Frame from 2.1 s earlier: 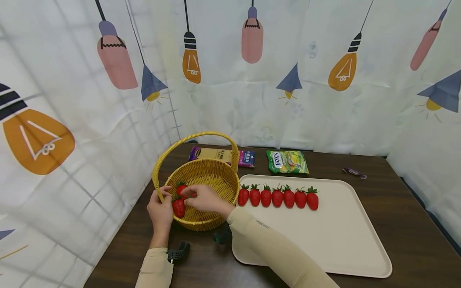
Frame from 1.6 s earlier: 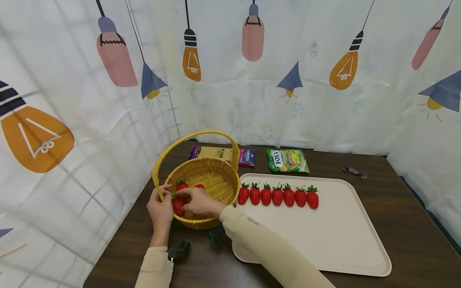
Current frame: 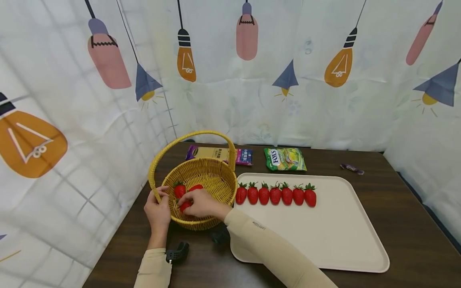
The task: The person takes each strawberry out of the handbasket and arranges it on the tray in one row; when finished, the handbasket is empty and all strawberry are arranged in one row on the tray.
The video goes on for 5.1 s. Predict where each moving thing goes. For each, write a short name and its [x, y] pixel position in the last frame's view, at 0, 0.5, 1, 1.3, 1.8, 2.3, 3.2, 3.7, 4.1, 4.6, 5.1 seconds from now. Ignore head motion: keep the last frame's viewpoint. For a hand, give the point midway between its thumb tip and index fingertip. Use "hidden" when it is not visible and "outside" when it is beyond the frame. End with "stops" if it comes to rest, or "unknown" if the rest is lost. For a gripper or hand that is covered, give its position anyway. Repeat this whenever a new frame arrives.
red strawberry: [186, 206] [210, 197] [249, 189] [270, 185] [300, 176] [325, 181] [326, 196] stops
right hand: [173, 211] [197, 196] [240, 188] [262, 184] [294, 174] [319, 178] [320, 193] [319, 193] [318, 193] [324, 187] [320, 176]

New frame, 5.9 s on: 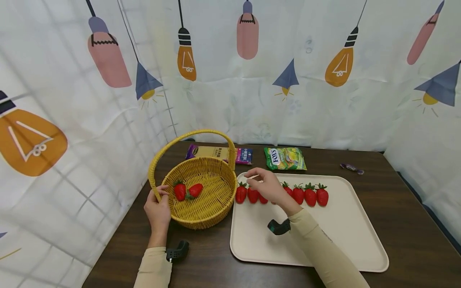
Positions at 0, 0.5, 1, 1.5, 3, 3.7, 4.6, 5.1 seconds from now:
red strawberry: [195, 190] [195, 190] [195, 190] [195, 190] [190, 213] [228, 188] [279, 185] [304, 187]
right hand: [240, 180] [204, 185] [184, 186] [182, 188] [180, 218] [217, 185] [272, 183] [299, 185]

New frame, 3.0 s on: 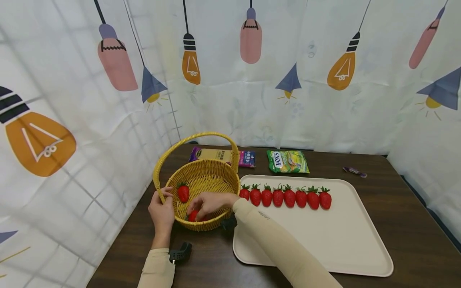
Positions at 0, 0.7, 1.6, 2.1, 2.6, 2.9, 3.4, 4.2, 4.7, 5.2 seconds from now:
red strawberry: [194, 214] [231, 189] [281, 187] [306, 189] [337, 191] [344, 193] [341, 199] [339, 200] stops
right hand: [183, 219] [220, 187] [274, 185] [302, 187] [334, 186] [341, 189] [339, 195] [336, 195] [337, 195] [342, 188]

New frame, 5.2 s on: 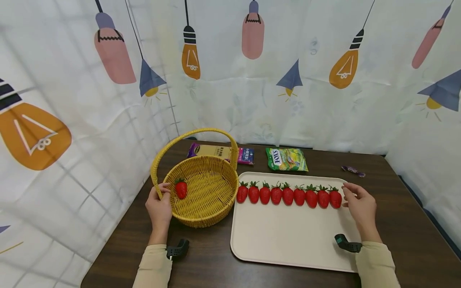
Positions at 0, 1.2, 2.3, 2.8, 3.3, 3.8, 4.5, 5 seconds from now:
red strawberry: [181, 190] [181, 190] [181, 190] [178, 194] [178, 206] [180, 208] [205, 193] [224, 186]
right hand: [341, 187] [210, 187] [173, 187] [168, 195] [168, 204] [167, 212] [192, 193] [214, 182]

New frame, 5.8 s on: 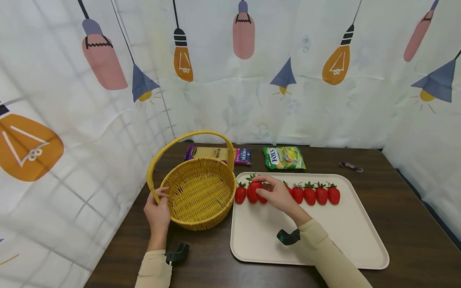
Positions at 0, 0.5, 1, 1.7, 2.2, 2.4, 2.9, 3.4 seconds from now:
red strawberry: [255, 190] [283, 189] [307, 187] [345, 186] [354, 193] [351, 194] [347, 195] [347, 196]
right hand: [247, 187] [275, 186] [302, 184] [343, 182] [352, 189] [349, 191] stops

